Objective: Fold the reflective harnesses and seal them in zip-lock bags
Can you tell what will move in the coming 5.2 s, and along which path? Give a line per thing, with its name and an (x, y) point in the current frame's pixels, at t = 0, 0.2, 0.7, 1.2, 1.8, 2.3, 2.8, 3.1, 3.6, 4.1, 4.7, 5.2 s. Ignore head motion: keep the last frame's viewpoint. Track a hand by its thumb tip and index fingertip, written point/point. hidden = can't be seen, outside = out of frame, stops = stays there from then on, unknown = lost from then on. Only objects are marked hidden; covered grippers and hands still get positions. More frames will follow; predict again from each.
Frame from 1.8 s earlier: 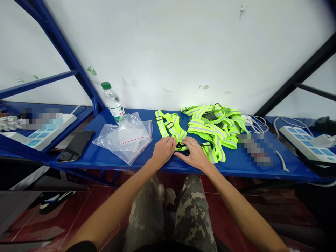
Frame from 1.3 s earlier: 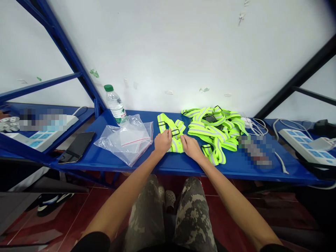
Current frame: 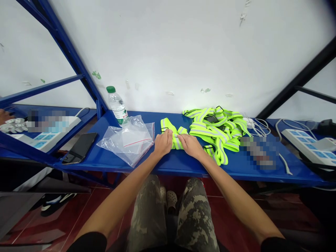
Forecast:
neon yellow reflective harness: (174, 136) (174, 138) (175, 139) (177, 139) (179, 141) (179, 137) (180, 138) (177, 138) (173, 136) (186, 133) (185, 136) (187, 137)
clear zip-lock bag: (136, 134) (136, 134) (136, 134) (136, 134) (136, 134) (136, 134) (136, 134) (136, 134) (138, 133) (164, 124) (161, 123) (170, 130)
left hand: (171, 132)/(173, 134) (172, 134)/(174, 134) (171, 136)/(173, 132) (173, 132)/(173, 132) (172, 135)/(171, 124) (172, 132)/(170, 122) (170, 128)/(169, 122) (167, 129)/(168, 123) (153, 136)/(154, 120) (176, 130)/(175, 126) (178, 122)/(176, 120) (181, 127)/(180, 125)
right hand: (178, 137)/(179, 143) (178, 135)/(179, 141) (176, 155)/(177, 146) (182, 139)/(181, 140) (180, 152)/(181, 139) (180, 140)/(180, 136) (176, 142)/(173, 134) (174, 142)/(170, 136) (174, 140)/(172, 133) (185, 132)/(187, 131) (182, 136)/(183, 132) (188, 138)/(185, 133)

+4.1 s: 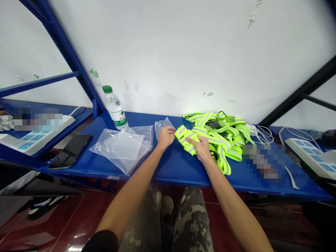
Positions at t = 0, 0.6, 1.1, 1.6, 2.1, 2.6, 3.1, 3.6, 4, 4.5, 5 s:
neon yellow reflective harness: (187, 139) (186, 142) (187, 144) (186, 145) (185, 146) (190, 145) (190, 143) (190, 142) (187, 139) (188, 137) (191, 136)
clear zip-lock bag: (163, 128) (160, 126) (170, 134) (171, 132) (170, 130) (167, 126) (180, 122) (184, 125) (178, 127) (180, 127) (185, 129)
left hand: (176, 135)/(175, 131) (178, 127)/(176, 125) (181, 133)/(181, 130) (184, 131)/(181, 126) (177, 132)/(178, 126) (186, 134)/(191, 128) (189, 141)/(191, 134) (200, 156)/(196, 138) (193, 151)/(187, 132) (184, 144)/(185, 130) (190, 147)/(193, 137)
right hand: (186, 138)/(187, 136) (183, 142)/(183, 138) (189, 145)/(186, 139) (187, 147)/(183, 138) (185, 147)/(184, 137) (185, 141)/(187, 133) (189, 138)/(194, 136) (194, 136)/(200, 140) (188, 142)/(193, 135) (190, 138)/(197, 135) (195, 134)/(203, 138)

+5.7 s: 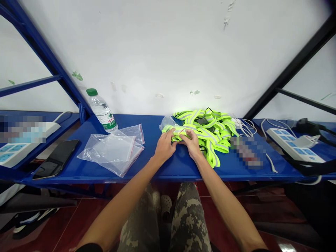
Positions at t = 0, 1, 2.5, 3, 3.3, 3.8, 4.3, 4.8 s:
left hand: (176, 141)/(176, 130) (169, 139)/(170, 140) (160, 146)/(166, 145) (160, 148)/(166, 146) (162, 150)/(166, 147) stops
right hand: (180, 134)/(184, 132) (178, 139)/(181, 136) (182, 146)/(177, 146) (180, 147)/(180, 148) (176, 149)/(175, 145) (173, 151)/(172, 149) (169, 152)/(168, 148) (169, 151)/(168, 147)

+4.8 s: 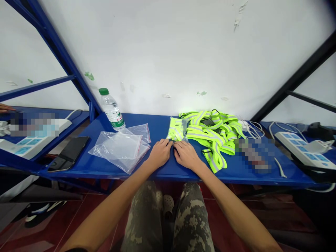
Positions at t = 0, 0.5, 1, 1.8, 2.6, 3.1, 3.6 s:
neon yellow reflective harness: (176, 130) (175, 130) (176, 131) (175, 130) (174, 130) (164, 128) (162, 124)
clear zip-lock bag: (177, 130) (176, 131) (176, 131) (176, 131) (176, 131) (166, 127) (164, 123)
left hand: (169, 149)/(172, 145) (169, 149)/(171, 146) (168, 149)/(171, 145) (171, 149)/(175, 144) (170, 149)/(173, 145) (180, 135)/(177, 138) (174, 125)/(171, 117)
right hand: (175, 150)/(173, 147) (176, 151)/(173, 147) (186, 150)/(184, 148) (183, 148)/(186, 144) (184, 148)/(189, 143) (182, 148)/(185, 141) (187, 138)/(190, 130)

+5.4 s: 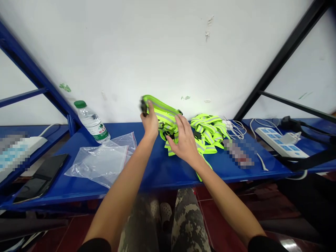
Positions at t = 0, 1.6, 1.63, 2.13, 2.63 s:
neon yellow reflective harness: (165, 120) (170, 116) (168, 118) (162, 129) (176, 118)
left hand: (154, 104)/(154, 108) (173, 114)/(173, 108) (169, 113)/(170, 110) (160, 108)/(160, 116) (144, 111)/(144, 115)

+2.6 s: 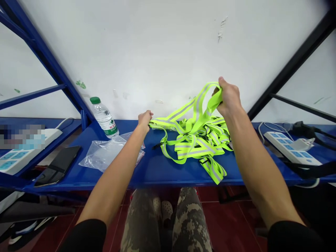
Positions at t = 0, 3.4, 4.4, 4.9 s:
neon yellow reflective harness: (184, 118) (170, 106) (164, 119) (167, 116)
left hand: (153, 109)/(153, 113) (172, 87)/(180, 68) (163, 76)/(162, 71) (170, 62)/(175, 65)
right hand: (217, 71)/(216, 85) (184, 107)/(183, 98) (201, 100)/(203, 96) (188, 115)/(190, 112)

